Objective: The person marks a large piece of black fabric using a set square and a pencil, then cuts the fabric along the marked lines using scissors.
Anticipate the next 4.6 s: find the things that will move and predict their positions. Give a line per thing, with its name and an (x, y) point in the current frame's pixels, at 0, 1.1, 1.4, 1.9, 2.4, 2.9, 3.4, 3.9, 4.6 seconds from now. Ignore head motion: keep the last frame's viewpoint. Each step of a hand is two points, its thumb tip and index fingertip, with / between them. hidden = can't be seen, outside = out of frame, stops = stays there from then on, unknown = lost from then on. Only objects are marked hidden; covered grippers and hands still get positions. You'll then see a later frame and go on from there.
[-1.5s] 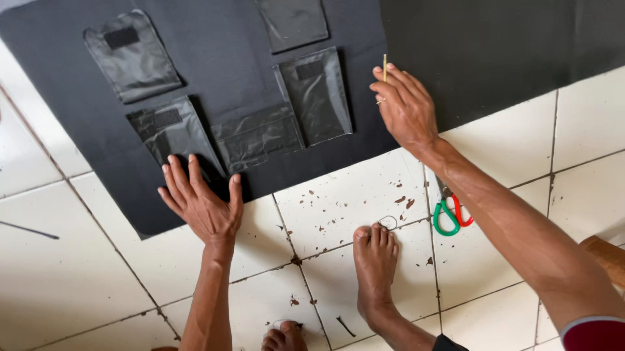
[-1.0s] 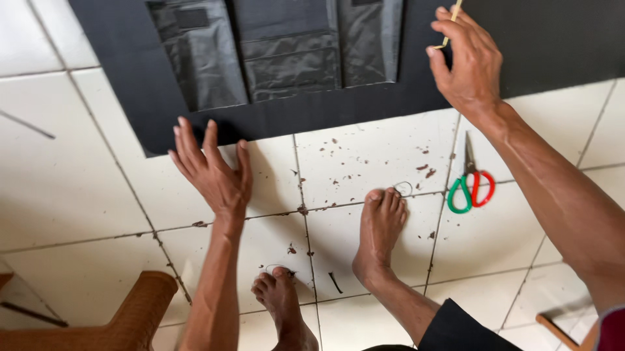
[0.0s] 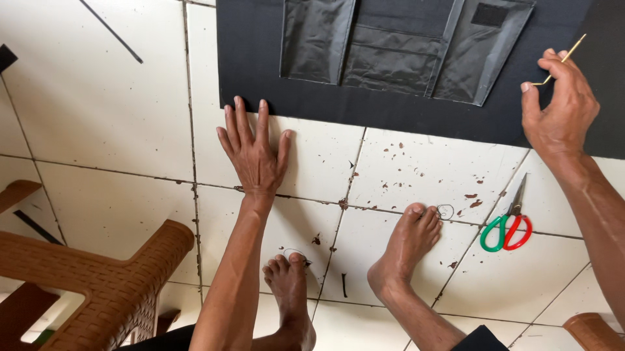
thin yellow marking pencil: (563, 59) (561, 60) (568, 58) (590, 43) (588, 47) outside outside outside outside
left hand: (288, 129)/(263, 103) outside outside outside outside outside outside outside outside
right hand: (532, 84)/(541, 64) (524, 80)/(540, 59) (526, 78)/(547, 55) (544, 59)/(573, 36) (546, 64)/(572, 39) outside outside outside outside

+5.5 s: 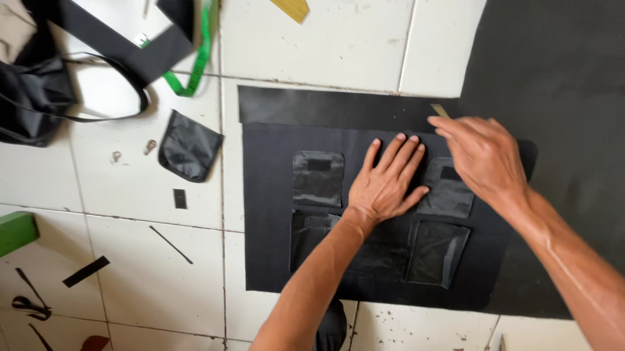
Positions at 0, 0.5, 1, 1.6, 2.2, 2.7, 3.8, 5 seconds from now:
yellow L-shaped set square: (290, 9) (290, 9) (290, 9) outside (403, 119) (370, 144) (333, 113) (367, 145)
thin yellow marking pencil: (444, 116) (462, 143) (468, 150) (466, 142) (543, 152) (561, 162) outside (536, 135)
left hand: (428, 188)/(423, 146) (420, 189)/(422, 156) (335, 7)/outside (270, 24)/(252, 16) (241, 207)/(247, 197) (260, 191)/(256, 184) (211, 204)/(215, 199) (301, 160)/(296, 136)
right hand: (448, 133)/(435, 120) (452, 166)/(451, 147) (464, 170)/(459, 151) (464, 164)/(459, 144) (532, 165)/(530, 150) (490, 173)/(548, 159) outside (492, 162)/(517, 140)

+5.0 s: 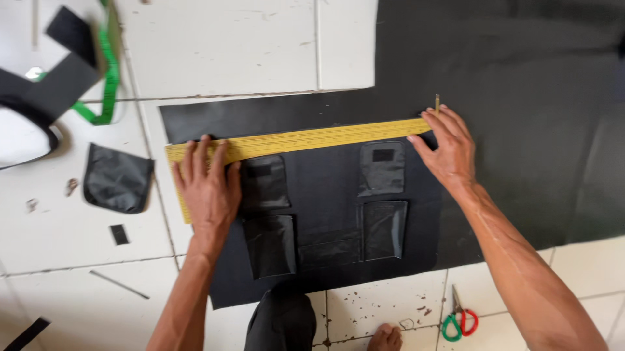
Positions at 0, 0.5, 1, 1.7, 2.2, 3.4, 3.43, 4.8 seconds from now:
thin yellow marking pencil: (437, 106) (436, 111) (437, 110) (435, 109) (434, 111) (443, 102) (448, 101) (188, 149)
left hand: (236, 166)/(225, 143) (237, 158)/(224, 136) (238, 159)/(223, 137) (238, 160)/(223, 138) (233, 167)/(184, 147) (292, 145)/(269, 140) (292, 146)/(269, 141) (295, 156)/(272, 139)
right hand: (409, 136)/(424, 113) (413, 133)/(426, 115) (412, 135)/(426, 115) (414, 134)/(427, 115) (415, 135)/(425, 118) (416, 136)/(427, 112) (417, 134)/(428, 107) (190, 146)/(188, 149)

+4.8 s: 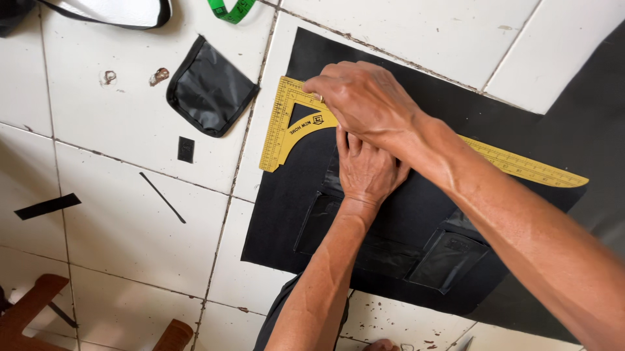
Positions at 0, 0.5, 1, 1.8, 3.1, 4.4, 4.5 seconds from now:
yellow L-shaped set square: (435, 141) (413, 132) (432, 135) (416, 135) (451, 146) (540, 203) (610, 238)
thin yellow marking pencil: (312, 94) (466, 143) (355, 100) (478, 149) (578, 185) outside (612, 253)
left hand: (409, 149)/(393, 119) (424, 142)/(400, 126) (414, 145)/(386, 121) (424, 142)/(400, 128) (441, 145)/(413, 132) unknown
right hand: (318, 92)/(311, 93) (484, 148)/(460, 139) (360, 98)/(347, 94) (493, 153)/(470, 144) (601, 195)/(572, 181) (592, 267)/(604, 249) outside

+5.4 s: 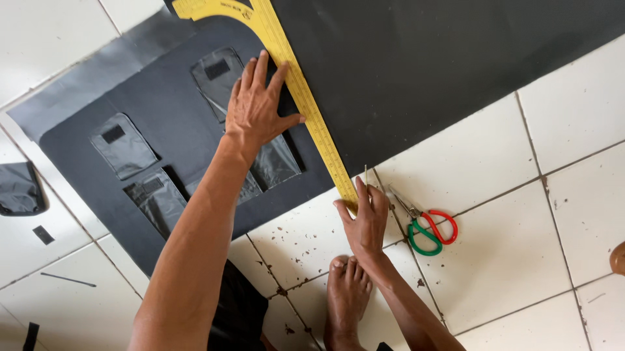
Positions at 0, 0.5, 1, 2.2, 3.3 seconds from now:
yellow L-shaped set square: (296, 83) (308, 106) (306, 102) (301, 96) (301, 96)
left hand: (304, 121)/(285, 62) (306, 126)/(283, 68) (308, 127)/(288, 61) (306, 131)/(287, 61) (312, 131)/(286, 62)
right hand: (337, 199)/(358, 180) (350, 204)/(360, 187) stops

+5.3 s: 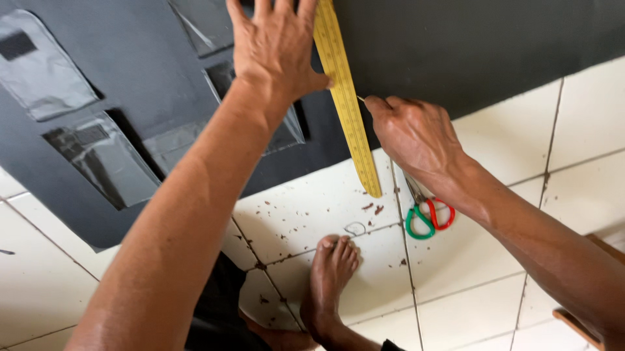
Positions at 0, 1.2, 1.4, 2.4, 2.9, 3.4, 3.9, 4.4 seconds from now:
yellow L-shaped set square: (337, 68) (326, 84) (326, 26) (403, 176) (437, 30) (461, 82) stops
thin yellow marking pencil: (364, 100) (382, 110) (398, 106) (457, 168) (465, 155) (531, 79) (450, 161) (405, 152)
left hand: (334, 83)/outside (333, 53)/(298, 32) (185, 164)/(167, 136) (42, 266)/(15, 257) (58, 264)/(24, 257) (51, 208)/(43, 190) (340, 139)/(353, 132) (337, 146)/(360, 136)
right hand: (392, 111)/(378, 109) (341, 151)/(370, 121) (363, 137)/(378, 119) (426, 192)/(430, 174) (426, 160)/(437, 139) (468, 105)/(509, 75) (451, 158)/(450, 134) (408, 157)/(402, 137)

